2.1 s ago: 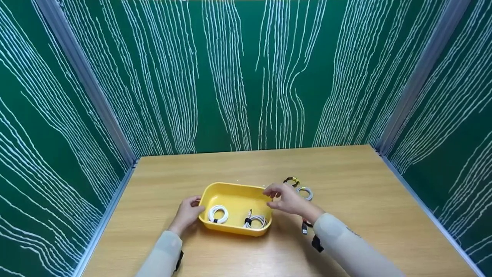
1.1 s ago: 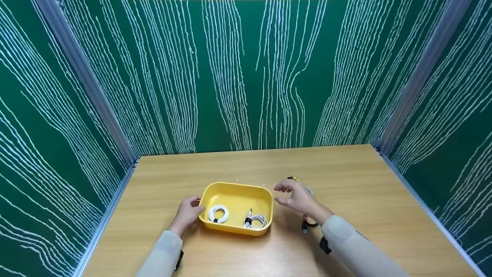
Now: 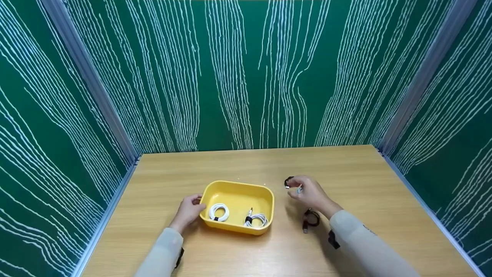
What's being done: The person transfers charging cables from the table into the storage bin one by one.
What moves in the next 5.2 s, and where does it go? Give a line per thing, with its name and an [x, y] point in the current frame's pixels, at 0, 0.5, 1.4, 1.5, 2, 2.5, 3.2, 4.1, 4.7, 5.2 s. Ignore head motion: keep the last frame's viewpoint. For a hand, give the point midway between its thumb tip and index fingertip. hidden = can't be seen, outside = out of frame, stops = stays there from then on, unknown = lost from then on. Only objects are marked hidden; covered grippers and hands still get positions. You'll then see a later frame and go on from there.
right hand: [298, 187] [298, 184] [302, 179] [302, 179] [302, 179] [302, 178] [300, 180] [295, 186] [296, 181] [296, 180]

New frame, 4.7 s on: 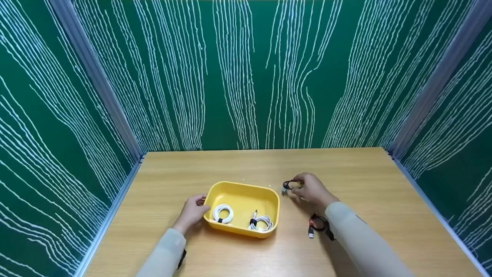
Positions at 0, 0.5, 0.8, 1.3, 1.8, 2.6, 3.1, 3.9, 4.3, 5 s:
black coiled cable with yellow ties: [292, 185] [293, 183] [293, 183] [290, 182] [285, 183] [277, 188] [269, 192] [255, 200] [251, 205] [246, 213]
right hand: [302, 184] [303, 183] [303, 181] [299, 180] [295, 182] [287, 188] [278, 191] [265, 200] [261, 205] [254, 213]

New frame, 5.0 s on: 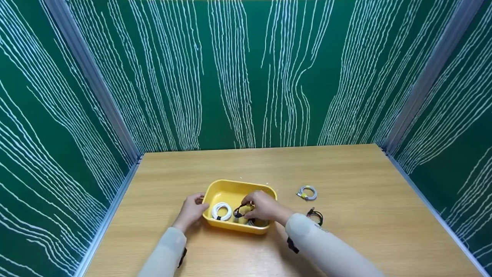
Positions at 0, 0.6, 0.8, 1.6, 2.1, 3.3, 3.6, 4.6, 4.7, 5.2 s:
black coiled cable with yellow ties: [244, 210] [239, 213] [238, 214] [237, 217] stops
right hand: [252, 210] [248, 213] [248, 214] [248, 217] [251, 219] [259, 203] [263, 198] [278, 190] [280, 189] [288, 187]

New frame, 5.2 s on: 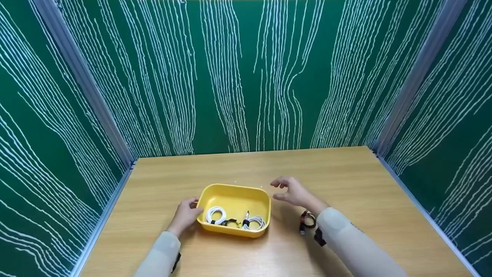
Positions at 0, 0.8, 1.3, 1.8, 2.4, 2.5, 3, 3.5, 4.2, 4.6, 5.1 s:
right hand: [282, 190] [292, 189] [301, 187] [306, 190] [310, 192] [311, 193] [311, 194] [311, 195] [312, 193] [312, 190] [311, 188]

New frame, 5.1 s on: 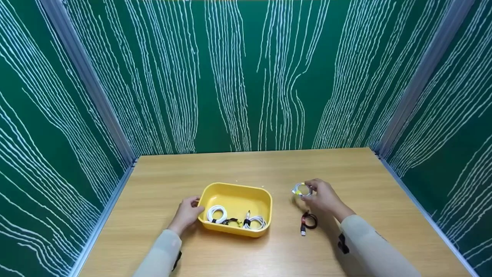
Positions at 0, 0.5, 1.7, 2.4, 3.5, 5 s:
gray coiled cable with yellow ties: [302, 190] [298, 188] [281, 183] [270, 186] [252, 191] [240, 204]
right hand: [312, 188] [308, 186] [292, 182] [281, 186] [263, 191] [249, 202]

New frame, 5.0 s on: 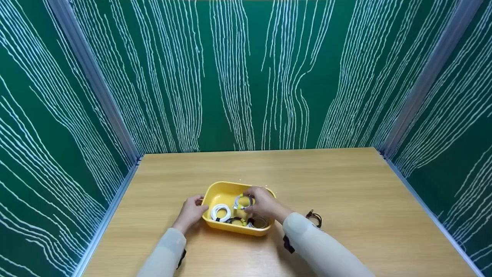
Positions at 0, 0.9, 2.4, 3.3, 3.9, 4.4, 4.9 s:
right hand: [253, 201] [250, 208] [260, 195] [279, 191] [290, 192] [301, 198] [311, 207]

